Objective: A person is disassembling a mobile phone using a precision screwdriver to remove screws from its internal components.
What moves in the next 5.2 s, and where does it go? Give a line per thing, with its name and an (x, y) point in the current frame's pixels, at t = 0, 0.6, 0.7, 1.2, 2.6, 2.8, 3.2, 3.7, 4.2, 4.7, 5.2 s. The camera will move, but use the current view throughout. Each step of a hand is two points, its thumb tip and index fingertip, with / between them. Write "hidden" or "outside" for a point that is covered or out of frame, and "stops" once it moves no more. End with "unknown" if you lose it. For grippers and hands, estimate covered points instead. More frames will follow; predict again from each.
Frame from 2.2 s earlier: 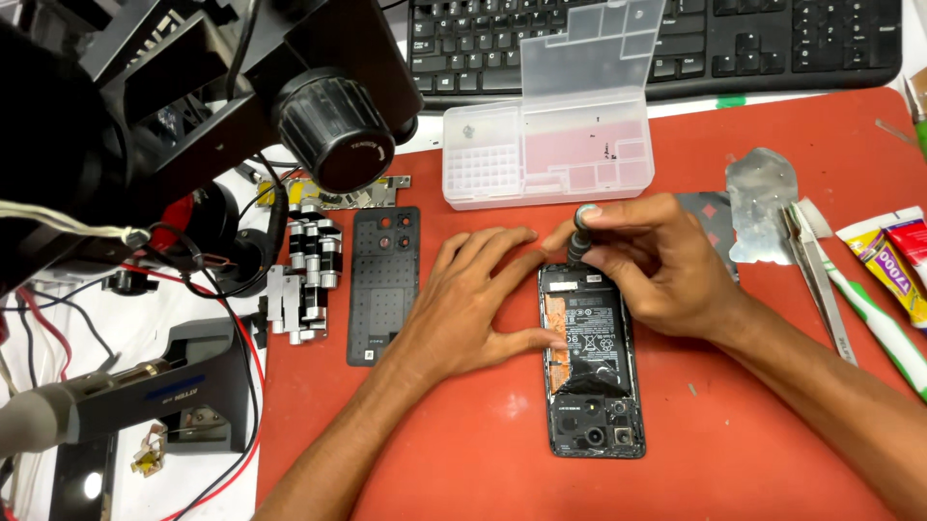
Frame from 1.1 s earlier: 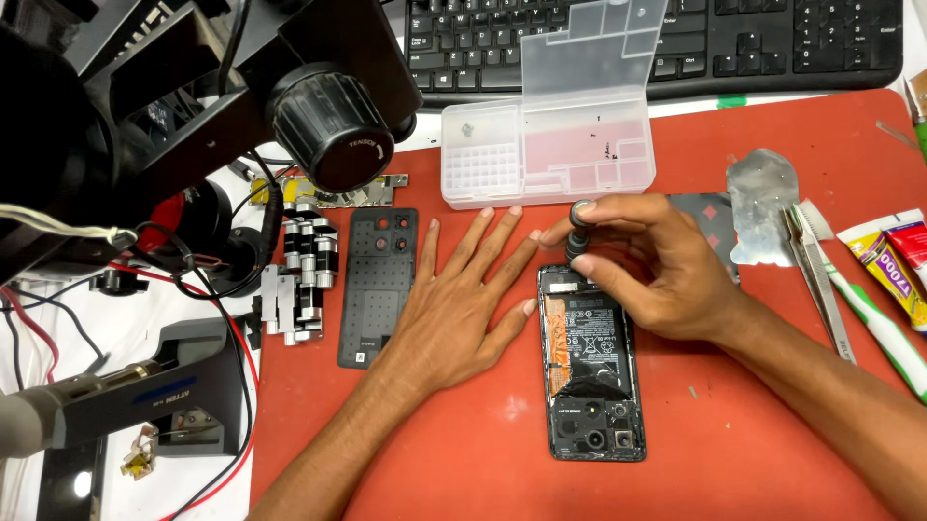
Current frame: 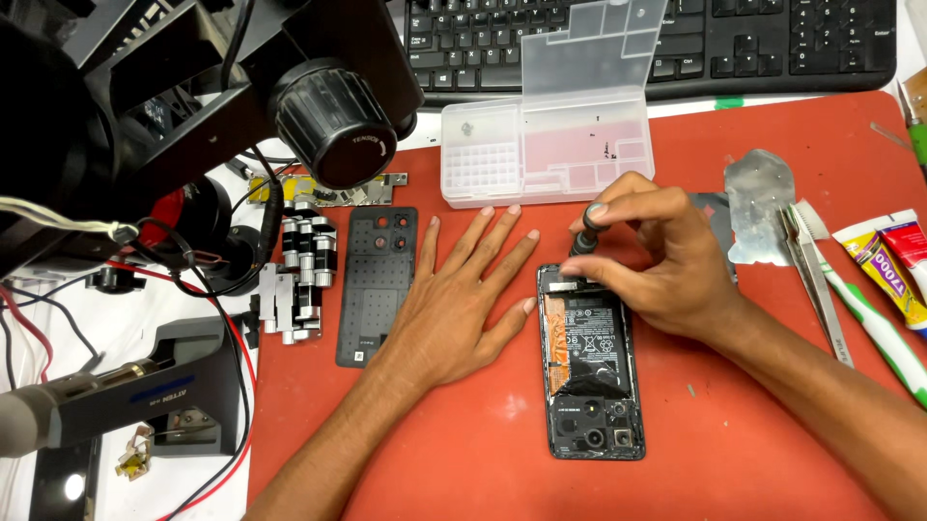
right hand: (572, 271)/(602, 221) (578, 263)/(593, 224) (586, 258)/(590, 230) (585, 257)/(586, 227) (583, 264)/(584, 236) (571, 280)/(582, 233) (579, 270)/(581, 223) (574, 272)/(582, 221) (574, 275)/(581, 217) (569, 278)/(583, 219) (568, 274)/(588, 212)

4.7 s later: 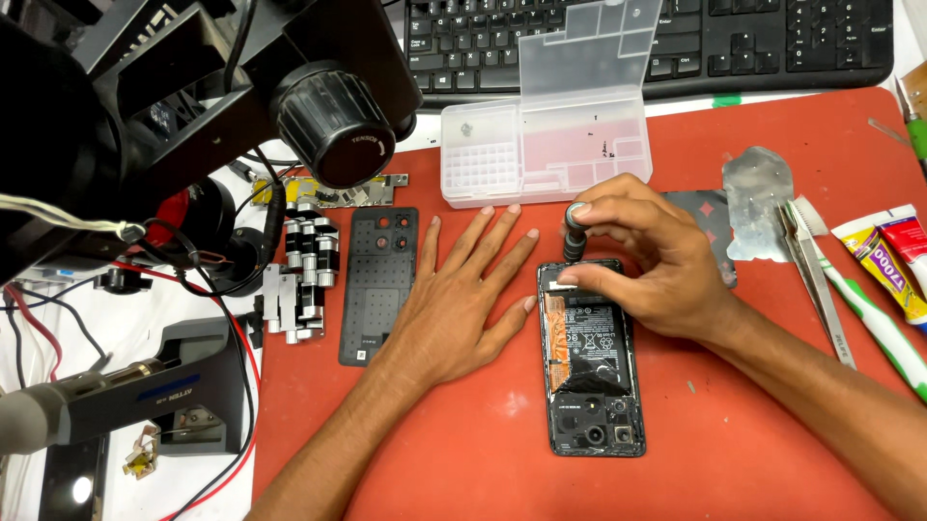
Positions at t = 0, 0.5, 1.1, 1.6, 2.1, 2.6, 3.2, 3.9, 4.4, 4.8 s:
black precision screwdriver: (575, 242) (578, 239) (588, 228) (667, 154) (687, 129) (694, 128) (682, 133) (696, 123) stops
right hand: (567, 276)/(579, 217) (566, 273)/(584, 210) (590, 245)/(601, 196) (635, 180)/(716, 127) (666, 137)/(764, 110) (672, 135)/(771, 106) (658, 143)/(750, 113) (672, 130)/(770, 101) stops

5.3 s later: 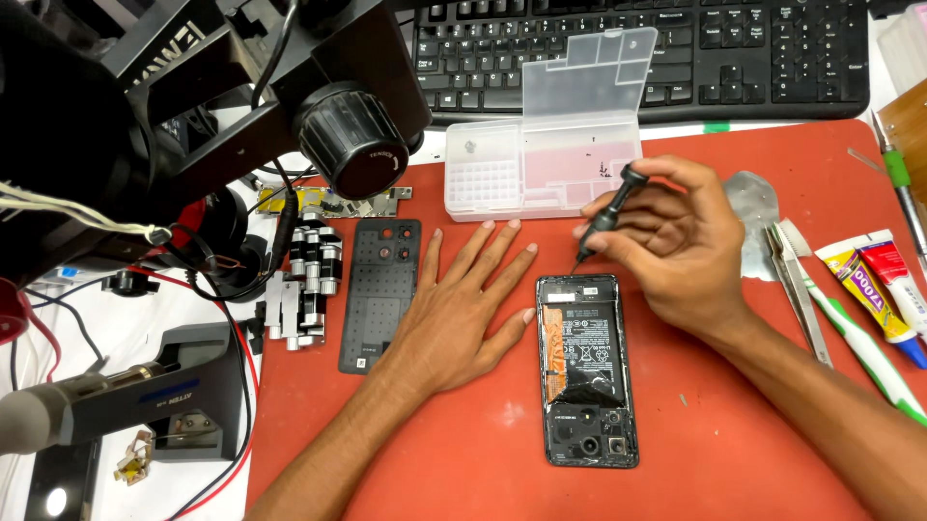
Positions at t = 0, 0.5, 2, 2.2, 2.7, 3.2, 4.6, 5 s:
black precision screwdriver: (605, 219) (572, 236) (533, 263) (540, 262) (542, 255) (548, 249) (544, 258) (542, 258)
left hand: (530, 313)/(534, 245) (530, 313)/(534, 245) (525, 311)/(530, 250) (548, 330)/(536, 245) (551, 331)/(550, 257) (562, 345)/(548, 251) (563, 346)/(546, 258) unknown
right hand: (592, 238)/(639, 174) (557, 257)/(596, 204) (548, 275)/(535, 247) (531, 299)/(543, 246) (541, 285)/(542, 238) (548, 272)/(547, 229) (549, 281)/(548, 243) (553, 272)/(540, 242)

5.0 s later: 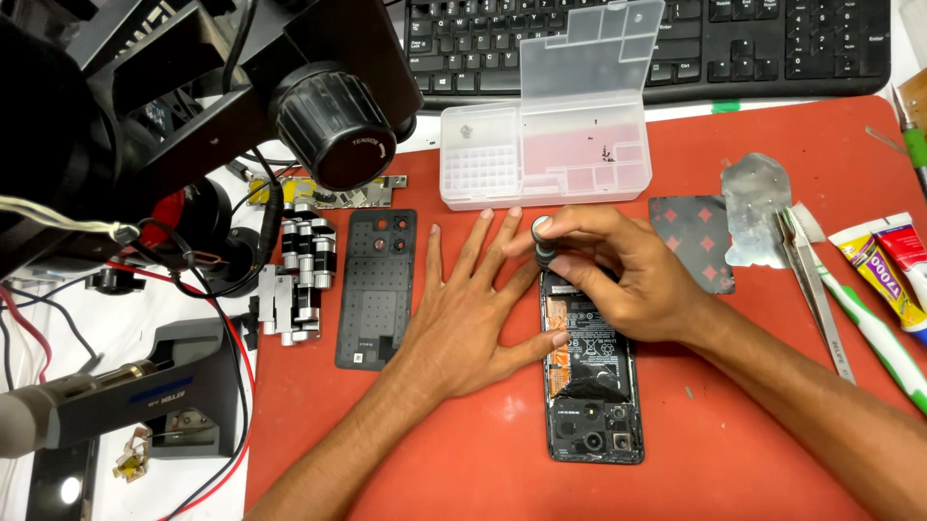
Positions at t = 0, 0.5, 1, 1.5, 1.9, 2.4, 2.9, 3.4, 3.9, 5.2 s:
black precision screwdriver: (545, 247) (550, 243) (546, 250) (544, 251) (549, 243) (551, 241) (549, 241) (551, 240) (550, 242) (696, 116)
right hand: (556, 262)/(543, 231) (556, 264)/(552, 228) (549, 272)/(544, 235) (553, 265)/(542, 234) (554, 255)/(550, 225) (558, 260)/(554, 222) (559, 259)/(550, 222) (558, 261)/(554, 218) (557, 258)/(554, 222) (670, 120)/(769, 89)

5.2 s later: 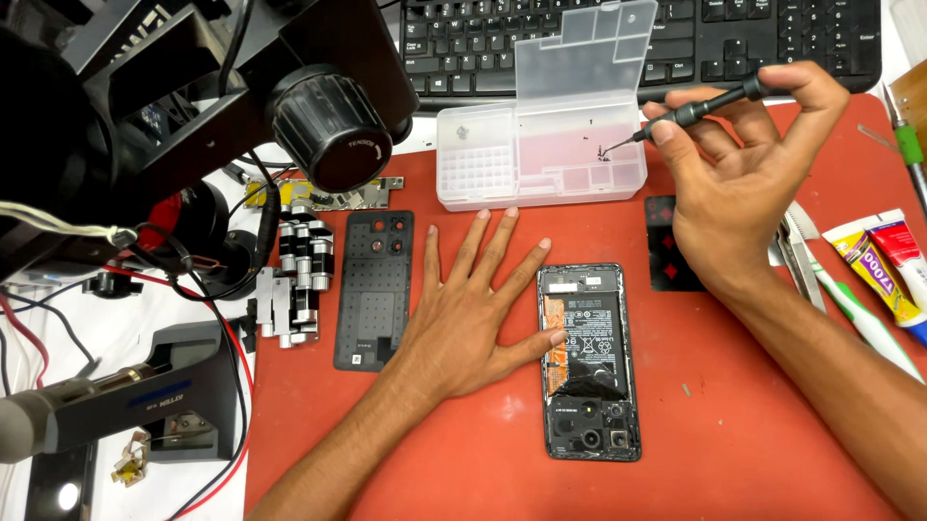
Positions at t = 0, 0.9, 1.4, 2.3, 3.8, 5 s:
black precision screwdriver: (688, 114) (689, 116) (690, 116) (589, 217) (561, 247) (551, 259)
right hand: (663, 119)/(759, 87) (668, 120)/(760, 84) (668, 119)/(759, 84) (571, 243)/(621, 167) (546, 279)/(579, 214) (530, 293)/(564, 236)

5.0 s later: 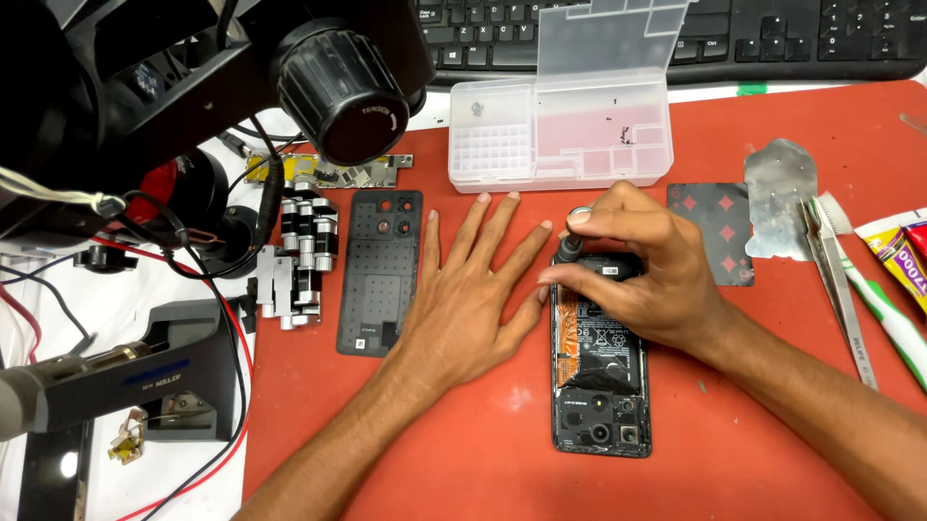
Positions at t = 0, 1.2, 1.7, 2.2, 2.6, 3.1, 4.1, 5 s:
right hand: (545, 281)/(587, 222) (559, 286)/(581, 228) (547, 296)/(578, 238) (547, 293)/(578, 248) (546, 297)/(576, 228) (547, 292)/(570, 233) (557, 276)/(564, 236) (558, 266)/(555, 230)

